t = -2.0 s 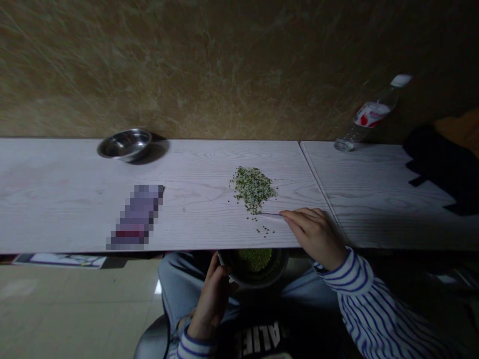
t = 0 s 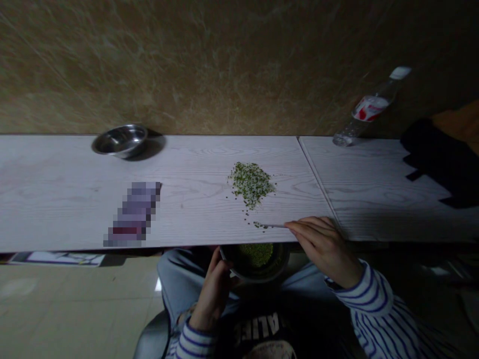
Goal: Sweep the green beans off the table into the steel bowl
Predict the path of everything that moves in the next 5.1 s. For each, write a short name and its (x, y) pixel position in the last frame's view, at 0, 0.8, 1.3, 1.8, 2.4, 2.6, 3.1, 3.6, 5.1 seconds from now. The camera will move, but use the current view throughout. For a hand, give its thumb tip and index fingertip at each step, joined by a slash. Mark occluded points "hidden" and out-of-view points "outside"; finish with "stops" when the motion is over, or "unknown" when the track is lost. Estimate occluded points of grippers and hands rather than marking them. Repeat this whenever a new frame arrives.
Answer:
steel bowl with green beans: (255, 259) (255, 260) (254, 260) (253, 260) (252, 261) (252, 261) (249, 261) stops
clear plastic protractor: (275, 225) (273, 224) (272, 226) (272, 222) (271, 217) (268, 213) (262, 204) (215, 189) (224, 198)
left hand: (233, 262)/(230, 243) (232, 264)/(230, 245) (231, 264)/(229, 244) (230, 264)/(228, 245) (228, 264)/(227, 246) (227, 264)/(226, 245) (225, 263)/(223, 245) stops
right hand: (295, 231)/(284, 228) (292, 229)/(280, 226) (292, 230)/(280, 228) (290, 227)/(280, 223) (285, 222)/(276, 217) (282, 217)/(273, 212) (274, 206)/(266, 201) (225, 183)/(218, 186) (238, 196)/(230, 198)

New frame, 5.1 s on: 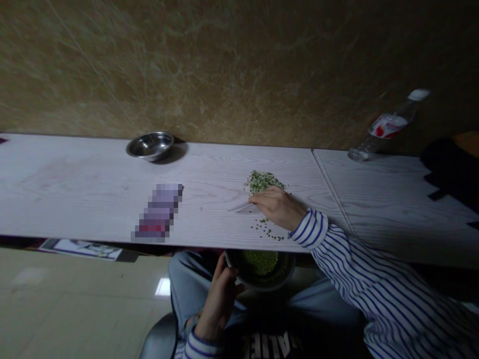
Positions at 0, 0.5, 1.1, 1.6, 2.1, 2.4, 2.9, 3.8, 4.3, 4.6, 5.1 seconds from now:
clear plastic protractor: (242, 203) (240, 209) (238, 202) (239, 213) (252, 229) (262, 230) (277, 227) (282, 235) (293, 238) (285, 236) (277, 235)
left hand: (236, 268)/(234, 249) (235, 269)/(232, 249) (236, 269)/(234, 249) (233, 270)/(231, 249) (233, 270)/(230, 249) (234, 270)/(231, 250) (234, 269)/(233, 250) (238, 272)/(236, 250) (246, 275)/(242, 252) (245, 276)/(242, 252) (241, 275)/(238, 252)
right hand: (256, 203)/(247, 205) (253, 205)/(246, 209) (251, 200)/(243, 202) (252, 208)/(244, 212) (269, 226)/(255, 230) (282, 226)/(267, 229) (294, 233)/(280, 229) (302, 244)/(286, 236) (306, 258)/(292, 239) (298, 255)/(285, 237) (293, 248)/(281, 237)

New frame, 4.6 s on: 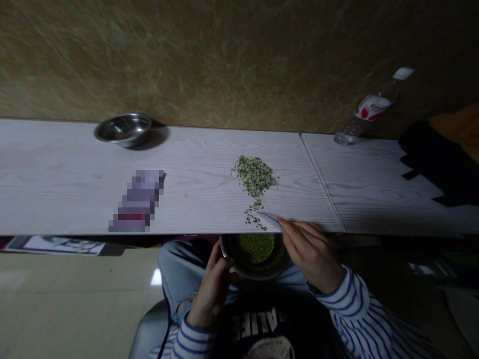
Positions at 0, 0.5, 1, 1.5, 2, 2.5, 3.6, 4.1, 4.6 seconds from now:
steel bowl with green beans: (255, 253) (252, 252) (249, 253) (250, 253) (247, 254) (232, 258) (115, 302) (100, 304) (100, 305)
clear plastic protractor: (272, 217) (264, 217) (258, 219) (253, 232) (251, 227) (243, 226) (156, 210) (154, 202) (162, 195)
left hand: (233, 258)/(230, 237) (230, 258)/(226, 237) (227, 258)/(223, 236) (226, 258)/(223, 236) (222, 261)/(220, 239) (206, 268)/(204, 245) (64, 349)/(81, 338) outside outside
right hand: (284, 235)/(272, 219) (279, 228)/(267, 219) (275, 227)/(262, 221) (273, 240)/(259, 234) (269, 233)/(256, 226) (260, 229)/(251, 223) (157, 207)/(160, 209) (148, 195)/(148, 197) (159, 187)/(159, 188)

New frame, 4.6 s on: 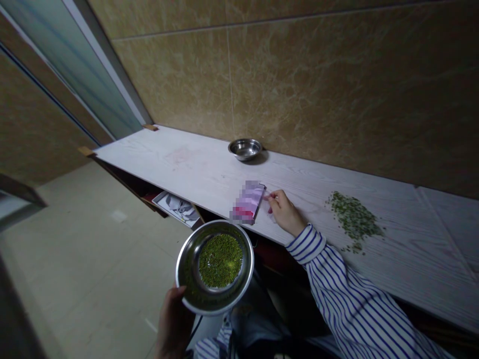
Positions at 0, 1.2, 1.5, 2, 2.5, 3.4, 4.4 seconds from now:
steel bowl with green beans: (215, 267) (306, 323) (311, 325) (327, 302) (346, 307) stops
clear plastic protractor: (269, 204) (400, 233) (389, 243) (352, 244) (353, 224) (364, 214) (361, 234)
left hand: (186, 284)/(189, 287) (268, 299)/(271, 288) (279, 301)/(277, 287) (299, 281)/(299, 266) (318, 281)/(316, 266) (317, 280)/(311, 262) (319, 283)/(315, 267)
right hand: (270, 198)/(269, 199) (413, 245)/(409, 241) (398, 253)/(390, 244) (364, 249)/(352, 239) (367, 226)/(355, 218) (373, 217)/(362, 211) (377, 241)/(366, 234)

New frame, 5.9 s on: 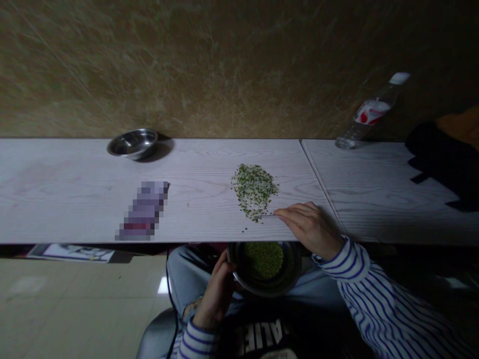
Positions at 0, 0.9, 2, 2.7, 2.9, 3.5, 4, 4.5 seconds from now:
clear plastic protractor: (268, 214) (276, 215) (271, 216) (260, 217) (252, 226) (262, 224) (254, 242) (258, 226)
left hand: (237, 263)/(239, 245) (236, 263)/(238, 245) (233, 264)/(235, 244) (228, 264)/(230, 242) (226, 263)/(228, 242) (229, 263)/(231, 242) stops
right hand: (282, 218)/(273, 216) (289, 218)/(280, 217) (283, 219)/(274, 216) (273, 222)/(265, 219) (265, 226)/(258, 224) (276, 227)/(267, 224) (268, 243)/(259, 241) (268, 228)/(260, 226)

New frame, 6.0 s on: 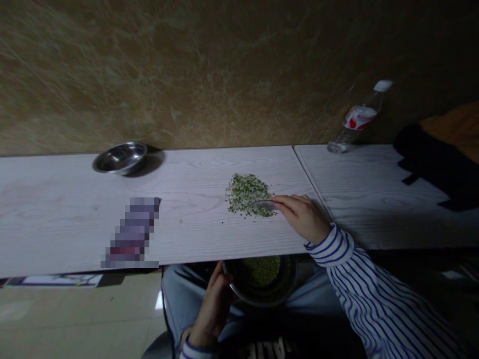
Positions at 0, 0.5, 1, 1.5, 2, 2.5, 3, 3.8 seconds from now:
steel bowl with green beans: (260, 277) (262, 278) (266, 279) (268, 281) stops
clear plastic protractor: (266, 203) (283, 191) (281, 212) (290, 200) (291, 221) (296, 228) (295, 237) (292, 231)
left hand: (232, 274)/(233, 254) (233, 276)/(233, 254) (237, 276)/(237, 255) (239, 279)/(240, 257) (241, 278)/(242, 256) stops
right hand: (277, 202)/(270, 199) (293, 192)/(287, 187) (292, 212)/(284, 208) (302, 200)/(295, 194) (302, 219)/(293, 216) (309, 229)/(301, 224) (310, 238)/(301, 232) (304, 231)/(296, 225)

